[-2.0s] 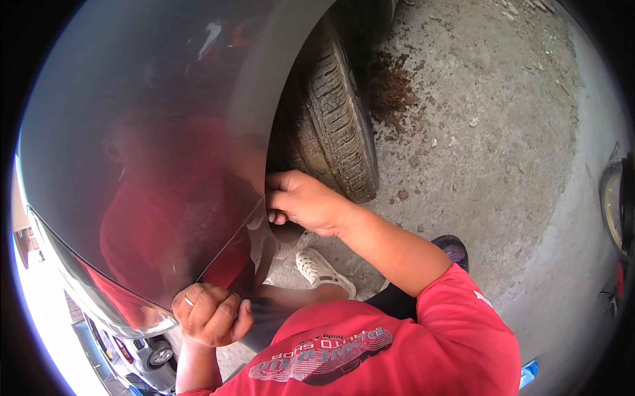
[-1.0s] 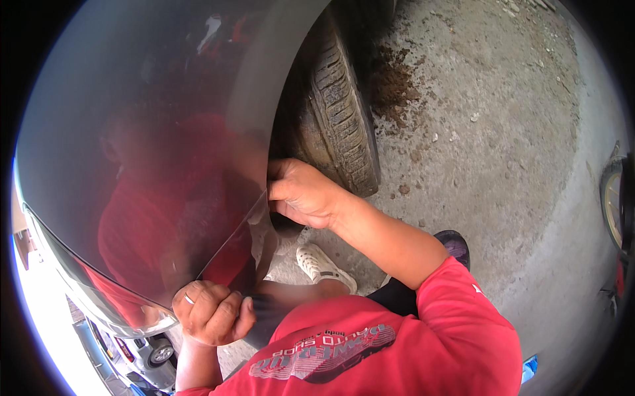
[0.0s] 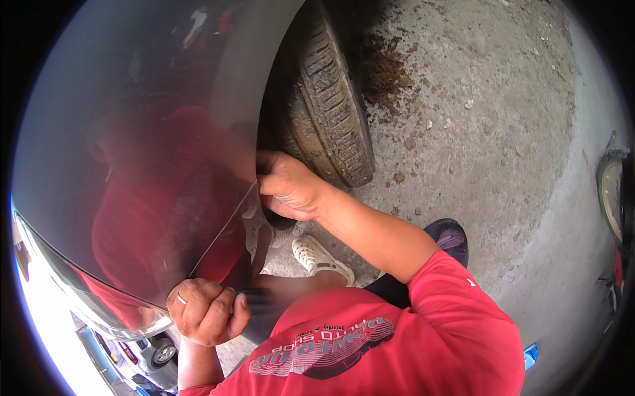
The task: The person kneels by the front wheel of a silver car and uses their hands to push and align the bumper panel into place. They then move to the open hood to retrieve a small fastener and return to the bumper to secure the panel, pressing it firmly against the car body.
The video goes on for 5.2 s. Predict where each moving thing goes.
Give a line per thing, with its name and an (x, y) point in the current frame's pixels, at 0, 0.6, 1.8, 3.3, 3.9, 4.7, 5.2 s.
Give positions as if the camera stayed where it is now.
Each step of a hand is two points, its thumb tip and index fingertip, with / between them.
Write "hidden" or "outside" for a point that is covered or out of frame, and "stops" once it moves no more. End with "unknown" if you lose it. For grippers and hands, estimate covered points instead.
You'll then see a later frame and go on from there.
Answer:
left hand: (237, 293)/(231, 293) (233, 291)/(228, 293) (231, 288)/(227, 290) (241, 206)/(230, 181) (234, 210)/(225, 176) (223, 212)/(220, 173) (225, 213)/(217, 165)
right hand: (241, 188)/(223, 168) (234, 195)/(216, 174) (233, 192)/(221, 178) (237, 190)/(228, 184) (237, 198)/(216, 172) (240, 190)/(220, 165) (227, 196)/(201, 182)

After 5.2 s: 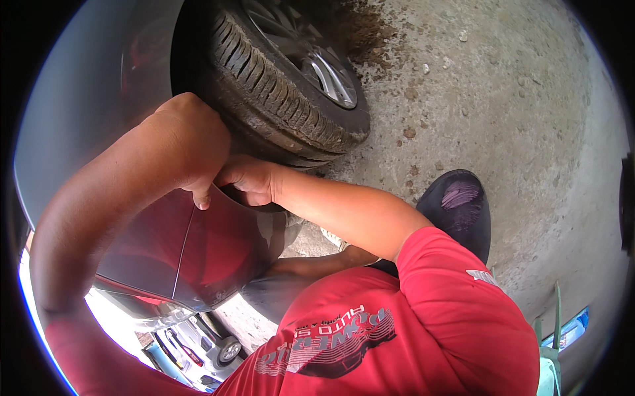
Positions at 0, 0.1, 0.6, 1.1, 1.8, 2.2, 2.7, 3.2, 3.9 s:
left hand: (196, 206)/(181, 168) (197, 205)/(188, 167) (199, 204)/(186, 166) (197, 199)/(189, 165) (210, 208)/(198, 165) (207, 210)/(193, 172) (205, 212)/(199, 163) unknown
right hand: (203, 191)/(186, 184) (204, 188)/(186, 182) (205, 190)/(186, 181) (207, 192)/(192, 176) (211, 191)/(197, 179) (211, 191)/(199, 179) (212, 192)/(200, 183) stops

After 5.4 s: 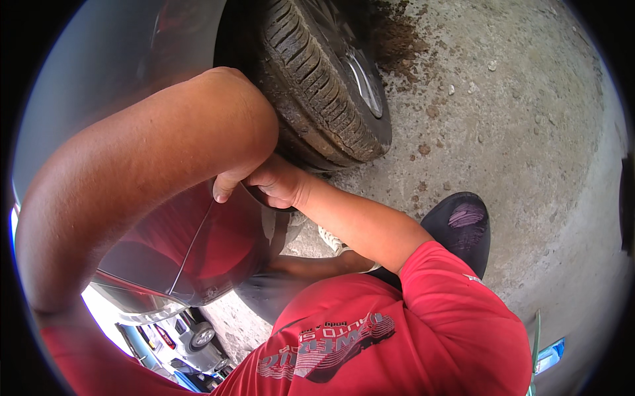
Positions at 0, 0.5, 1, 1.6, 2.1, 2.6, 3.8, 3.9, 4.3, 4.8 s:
small dark fastener clip: hidden hidden hidden (246, 151) (243, 145) (252, 175) (252, 206) (247, 203) (226, 193) (238, 196)
left hand: (230, 205)/(229, 152) (221, 197)/(220, 152) (227, 170)/(224, 133) (207, 188)/(201, 157) (213, 184)/(210, 163) (210, 191)/(216, 168) (216, 238)/(210, 218) (207, 236)/(201, 214) (200, 227)/(183, 214) (206, 220)/(192, 198)
right hand: (229, 193)/(220, 177) (232, 191)/(221, 174) (227, 163)/(230, 154) (265, 158)/(251, 135) (269, 155)/(260, 125) (274, 167)/(257, 142) (265, 212)/(260, 195) (255, 204)/(249, 185) (246, 199)/(237, 176) (258, 198)/(247, 178)

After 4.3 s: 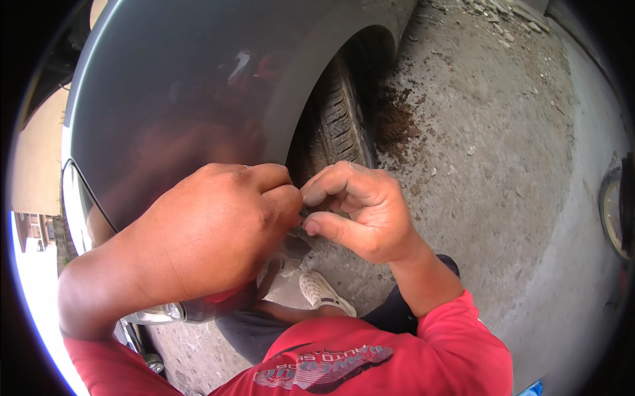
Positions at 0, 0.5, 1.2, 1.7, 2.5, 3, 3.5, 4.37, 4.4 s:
left hand: (277, 232)/(269, 219) (284, 228)/(281, 209) (288, 234)/(287, 218) (269, 240)/(276, 220) (275, 234)/(274, 218) (279, 233)/(269, 222) (296, 238)/(285, 229) (295, 226)/(277, 214) (296, 227)/(277, 215)
right hand: (311, 221)/(311, 204) (322, 222)/(322, 206) (323, 221)/(326, 211) (316, 222)/(314, 203) (310, 231)/(312, 208) (309, 229)/(318, 220) (318, 231)/(334, 233) (313, 227)/(321, 212) (314, 228)/(322, 214)

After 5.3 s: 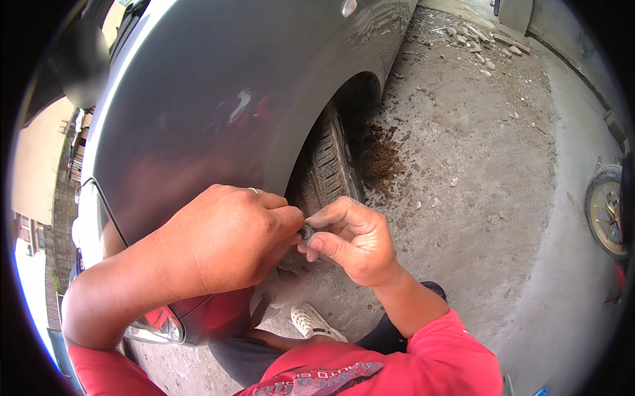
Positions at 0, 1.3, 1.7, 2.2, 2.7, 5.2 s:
left hand: (280, 246)/(279, 235) (266, 228)/(279, 214) (255, 225)/(273, 207) (250, 224)/(273, 207) (248, 225)/(273, 208) unknown
right hand: (314, 241)/(312, 226) (274, 247)/(264, 242) (269, 236)/(255, 228) (265, 239)/(254, 230) (268, 237)/(259, 226) (259, 249)/(254, 245)

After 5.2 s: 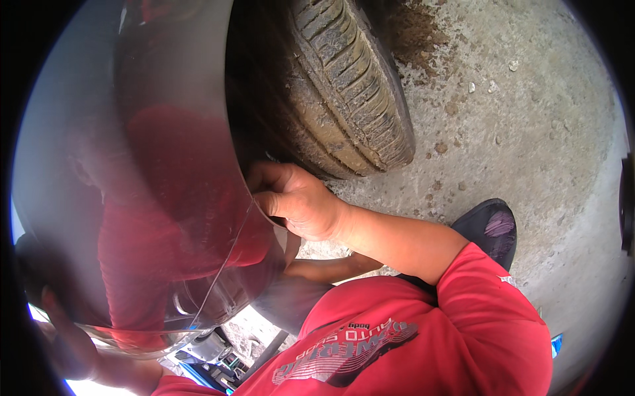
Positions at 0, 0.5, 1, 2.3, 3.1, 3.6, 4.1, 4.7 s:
right hand: (247, 207)/(241, 200) (245, 206)/(230, 205) (239, 206)/(223, 201) (233, 194)/(228, 204) (274, 217)/(255, 200) (304, 209)/(321, 196) (262, 334)/(266, 317) outside

